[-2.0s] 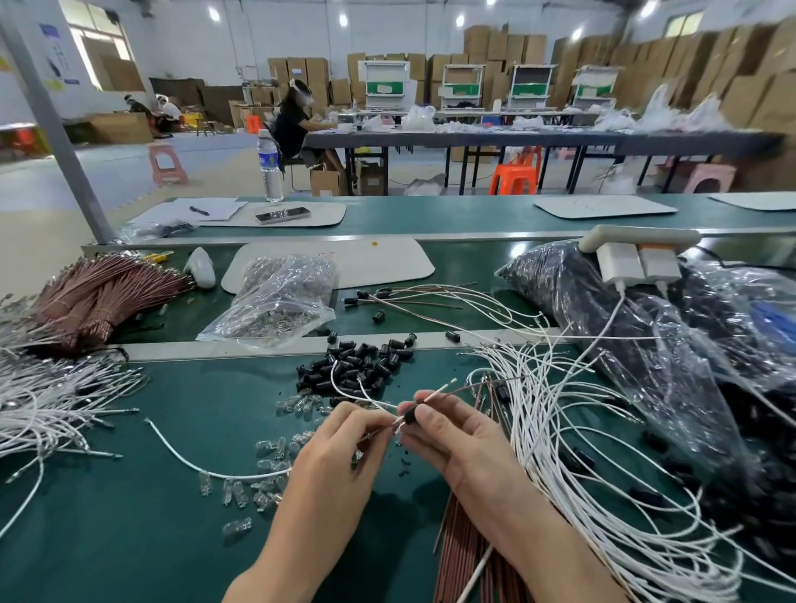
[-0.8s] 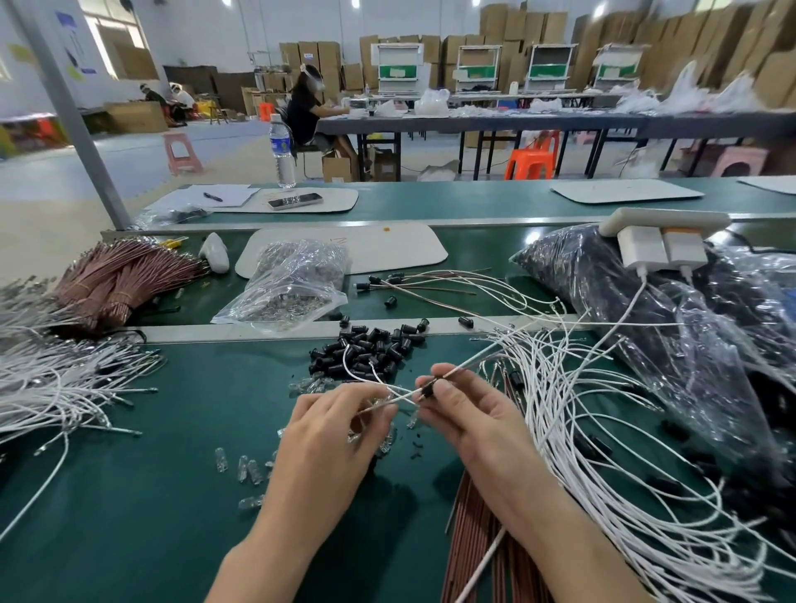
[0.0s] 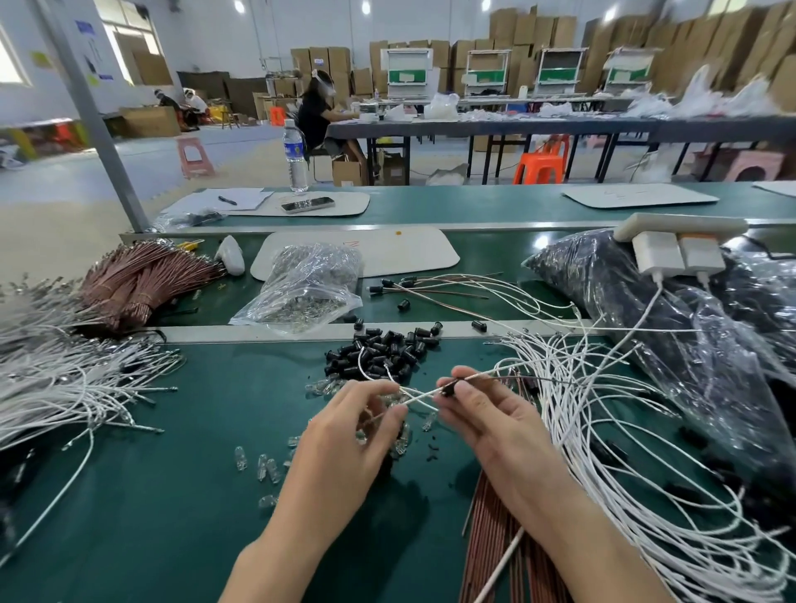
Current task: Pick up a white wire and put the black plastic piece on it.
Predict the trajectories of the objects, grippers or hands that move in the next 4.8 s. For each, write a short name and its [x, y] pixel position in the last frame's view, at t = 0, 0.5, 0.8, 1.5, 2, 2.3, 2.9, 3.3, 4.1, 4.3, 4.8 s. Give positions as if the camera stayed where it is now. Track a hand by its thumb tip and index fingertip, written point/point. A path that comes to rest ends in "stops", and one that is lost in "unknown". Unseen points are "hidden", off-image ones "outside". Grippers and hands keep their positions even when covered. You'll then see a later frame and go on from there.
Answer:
black plastic sleeve: [451, 388] [426, 407] [429, 405] [474, 386] [477, 385] [471, 389] [468, 392] [464, 394] [465, 387] [467, 392] [486, 395]
white wire: [491, 372] [510, 369] [516, 368] [541, 379] [555, 376] [564, 365] [558, 361] [557, 363] [553, 363] [549, 379] [565, 407]
copper-brown wire: [516, 377] [498, 391] [501, 385] [534, 381] [529, 377] [526, 373] [520, 372] [518, 374] [512, 372] [512, 384] [532, 402]
left hand: [404, 408]/[402, 394] [412, 418]/[420, 405] [416, 420]/[427, 406] [413, 405]/[417, 398] [407, 402]/[418, 406] [412, 407]/[426, 416] [409, 407]/[422, 419] [413, 416]/[423, 425] [407, 408]/[418, 420] [409, 408]/[421, 419] [337, 451]/[304, 409]
right hand: [458, 388]/[447, 373] [441, 397]/[419, 385] [440, 396]/[415, 384] [451, 395]/[448, 377] [443, 394]/[445, 374] [435, 400]/[441, 376] [433, 404]/[439, 380] [427, 406]/[436, 384] [430, 401]/[442, 360] [421, 408]/[415, 401] [438, 401]/[428, 402]

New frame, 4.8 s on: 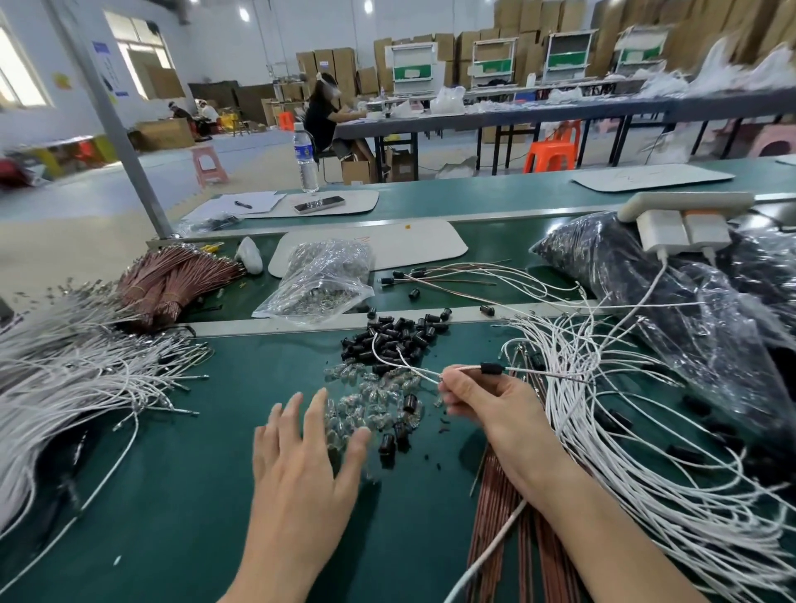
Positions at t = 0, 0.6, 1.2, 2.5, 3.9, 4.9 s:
black plastic sleeve: [491, 368] [503, 368] [497, 365] [487, 368] [444, 385] hidden
white wire: [566, 375] [575, 389] [574, 391] [563, 385] [552, 377] [539, 372]
copper-brown wire: [535, 372] [545, 381] [537, 380] [526, 377] [514, 377] [502, 376]
small clear plastic insert: hidden [381, 389] [433, 363] [436, 375] hidden hidden
left hand: [355, 422]/[323, 388] [383, 390]/[384, 388] [433, 373]/[433, 353] [433, 389]/[435, 368] [437, 392]/[441, 374] [418, 379]/[433, 378]
right hand: [446, 375]/[437, 377] [460, 367]/[449, 372] [459, 362]/[446, 364] [446, 370]/[433, 373] [446, 352]/[428, 382] [445, 366]/[429, 369]

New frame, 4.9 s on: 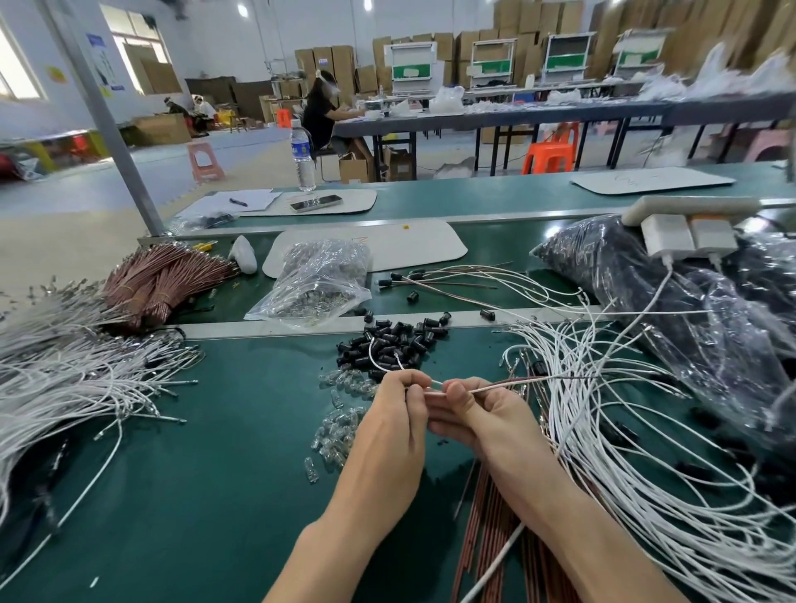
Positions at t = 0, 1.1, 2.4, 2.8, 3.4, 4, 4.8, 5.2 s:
white wire: [541, 379] [534, 286] stops
copper-brown wire: [504, 384] [467, 298] stops
copper-brown wire: hidden hidden [421, 447] [354, 354] [332, 359] [343, 360] [342, 359] [359, 366]
black plastic sleeve: hidden hidden hidden hidden [427, 400] [458, 352] [459, 354] [446, 362]
left hand: [417, 388]/[432, 386] [371, 246]/[351, 250] [374, 395]/[355, 412] [327, 340]/[337, 360] [350, 347]/[361, 365] [367, 352]/[379, 371] [367, 353]/[376, 364] [394, 363]/[403, 377]
right hand: [446, 374]/[429, 378] [476, 257]/[477, 271] [498, 383]/[484, 352] [423, 394]/[417, 379] [409, 408]/[405, 383] [456, 362]/[450, 337] [456, 362]/[450, 333] [438, 369]/[433, 343]

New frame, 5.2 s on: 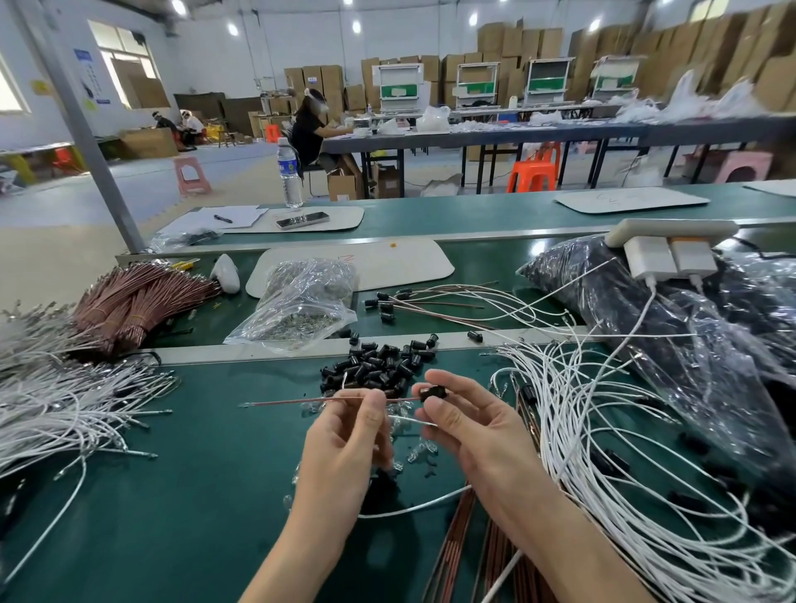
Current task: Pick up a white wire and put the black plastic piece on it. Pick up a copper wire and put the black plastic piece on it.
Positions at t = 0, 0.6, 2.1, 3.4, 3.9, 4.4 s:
copper-brown wire: [342, 399] [461, 394] [569, 368] [510, 381] [542, 364] hidden
black plastic sleeve: [433, 394] [429, 402] [503, 375] [459, 410] [495, 385] hidden
white wire: hidden hidden [264, 331] [300, 434] [339, 349] hidden
left hand: [379, 396]/[388, 409] [400, 403]/[412, 402] [305, 360]/[313, 340] [395, 407]/[395, 400] unknown
right hand: [425, 403]/[419, 373] [425, 411]/[415, 379] [501, 385]/[491, 361] [459, 398]/[437, 395] [497, 382]/[479, 378] [488, 391]/[474, 374]

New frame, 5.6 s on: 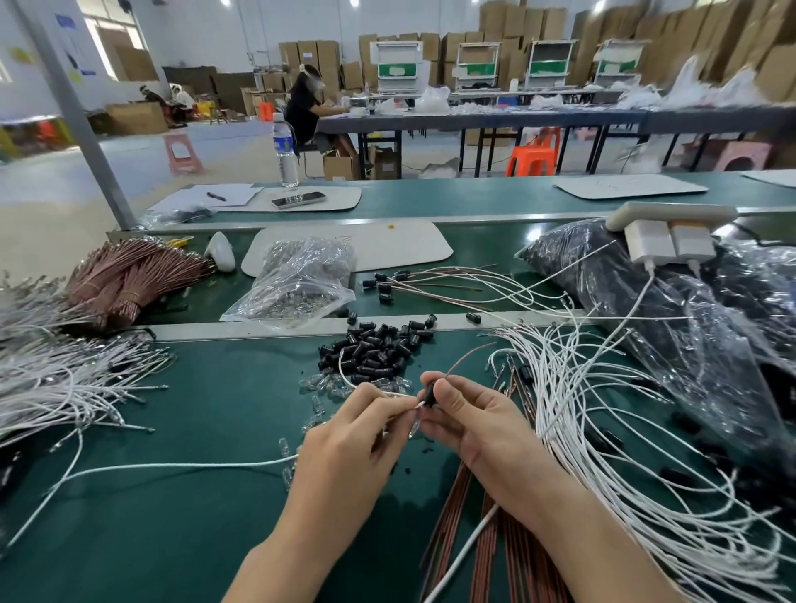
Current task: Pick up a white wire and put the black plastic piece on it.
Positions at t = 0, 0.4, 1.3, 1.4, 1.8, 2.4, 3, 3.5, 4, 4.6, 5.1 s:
copper-brown wire: [478, 348] [482, 364] [494, 385] [495, 383] [515, 378] [520, 348] [491, 360] [484, 359] [531, 351] [502, 361] [490, 363]
black plastic sleeve: [430, 394] [428, 392] [414, 401] [417, 399] [437, 383] [463, 369] [433, 386] [420, 397] [472, 366] [436, 384] [424, 393]
white wire: [236, 465] [239, 463] [255, 471] [258, 471] [299, 457] [336, 427] [365, 417] [410, 400] [487, 353] [502, 335] [479, 312]
left hand: [413, 410]/[416, 397] [396, 410]/[423, 380] [378, 400]/[398, 397] [377, 412]/[405, 393] [376, 411]/[387, 405] [374, 425]/[379, 416] [388, 416]/[391, 415] [396, 423]/[394, 423] [384, 429]/[387, 420] [387, 412]/[393, 425] [387, 412]/[390, 420]
right hand: [434, 386]/[417, 380] [434, 390]/[420, 378] [413, 404]/[406, 381] [418, 403]/[408, 381] [445, 392]/[428, 369] [465, 374]/[443, 348] [437, 392]/[418, 370] [427, 396]/[408, 374] [479, 372]/[459, 347] [441, 388]/[422, 366] [427, 393]/[408, 373]

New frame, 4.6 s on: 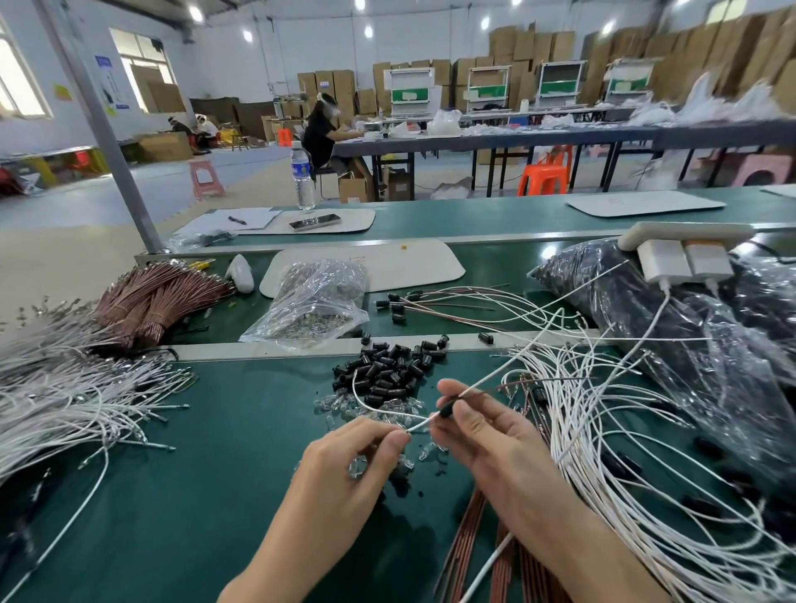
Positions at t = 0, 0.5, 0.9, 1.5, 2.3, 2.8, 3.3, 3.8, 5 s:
copper-brown wire: [516, 384] [503, 386] [495, 387] [489, 392] [481, 392] [502, 382] stops
black plastic sleeve: [450, 407] [439, 416] [444, 417] [446, 417] [440, 411] [462, 402] [465, 400] [469, 399] [470, 395]
white wire: [515, 358] [492, 335] [491, 333] [486, 339] [476, 333] [483, 337] [481, 345] stops
small clear plastic insert: hidden hidden hidden hidden hidden hidden [359, 408] [371, 393] [433, 410]
left hand: [402, 435]/[408, 448] [402, 435]/[405, 443] [407, 442]/[413, 447] [410, 436]/[413, 453] [403, 430]/[414, 446] [329, 417]/[320, 391] [352, 405]/[357, 398] [367, 397]/[371, 394] [427, 418]/[433, 404]
right hand: [455, 411]/[436, 388] [441, 416]/[423, 395] [416, 436]/[416, 393] [419, 443]/[422, 390] [417, 431]/[402, 424] [435, 415]/[423, 420] [439, 411]/[426, 418] [443, 409]/[428, 412] [448, 411]/[430, 410]

